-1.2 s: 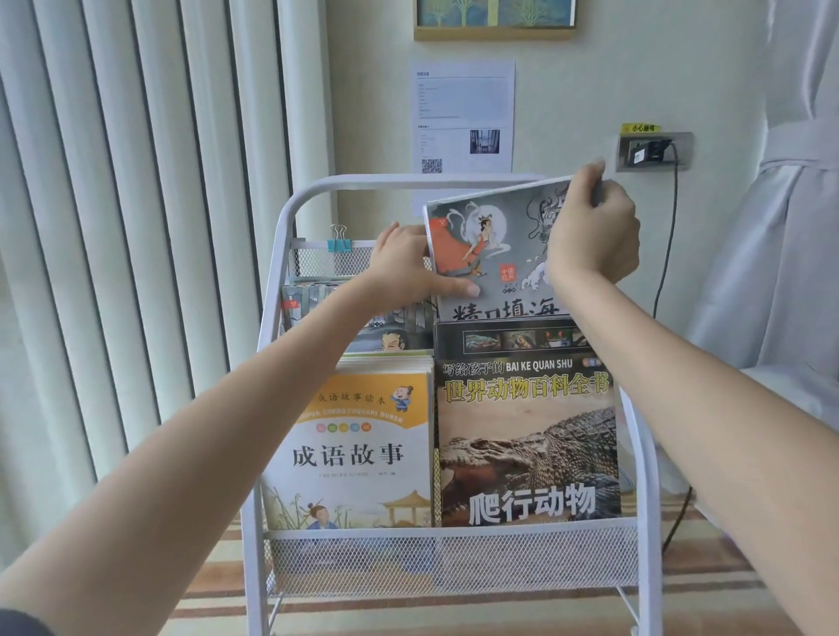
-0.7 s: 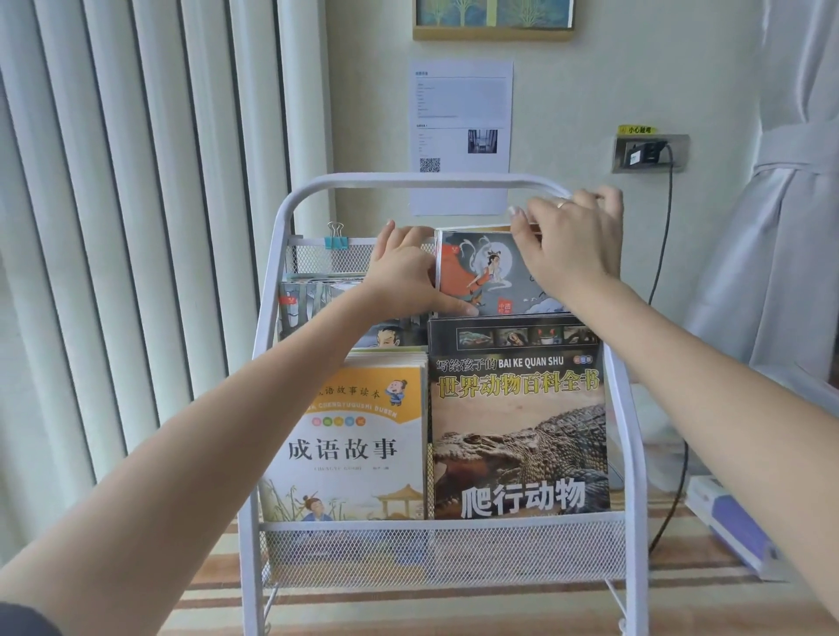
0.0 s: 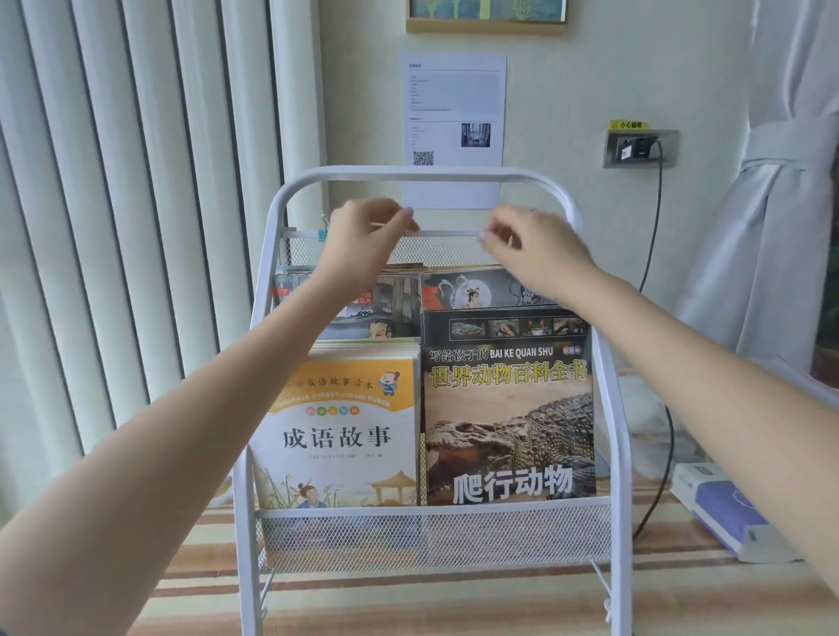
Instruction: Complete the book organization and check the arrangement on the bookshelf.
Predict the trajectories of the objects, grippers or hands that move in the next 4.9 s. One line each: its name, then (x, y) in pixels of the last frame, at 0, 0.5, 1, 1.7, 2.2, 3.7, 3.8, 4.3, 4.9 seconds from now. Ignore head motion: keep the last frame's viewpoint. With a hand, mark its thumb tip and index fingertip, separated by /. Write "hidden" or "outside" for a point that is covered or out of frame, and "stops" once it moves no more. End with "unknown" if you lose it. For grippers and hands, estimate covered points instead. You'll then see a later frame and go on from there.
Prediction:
left hand: (406, 208)/(416, 231) (398, 324)/(405, 274) (420, 316)/(420, 273) (414, 303)/(431, 269) (299, 277)/(305, 270) (453, 325)/(432, 306) (441, 364)/(415, 326) (380, 360)/(348, 306) (310, 415)/(296, 411)
right hand: (483, 232)/(489, 243) (419, 273)/(447, 257) (418, 295)/(435, 262) (426, 293)/(432, 265) (426, 278)/(437, 263) (467, 319)/(471, 309) (460, 340)/(471, 311) (523, 347)/(546, 308) (608, 418)/(611, 451)

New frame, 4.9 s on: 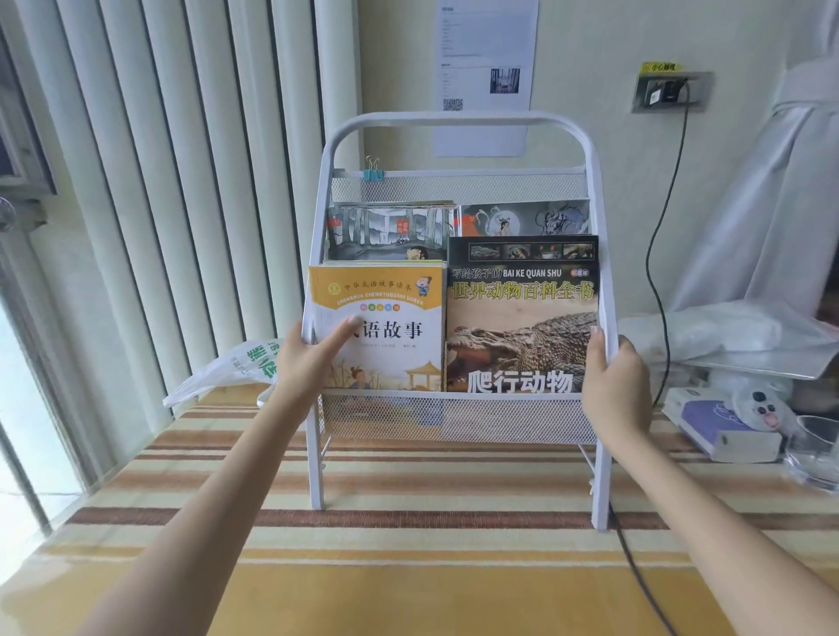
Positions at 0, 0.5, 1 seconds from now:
left hand: (364, 316)/(349, 319) (361, 292)/(304, 241) (440, 286)/(420, 253)
right hand: (600, 327)/(602, 357) (545, 299)/(569, 263) (491, 261)/(490, 226)

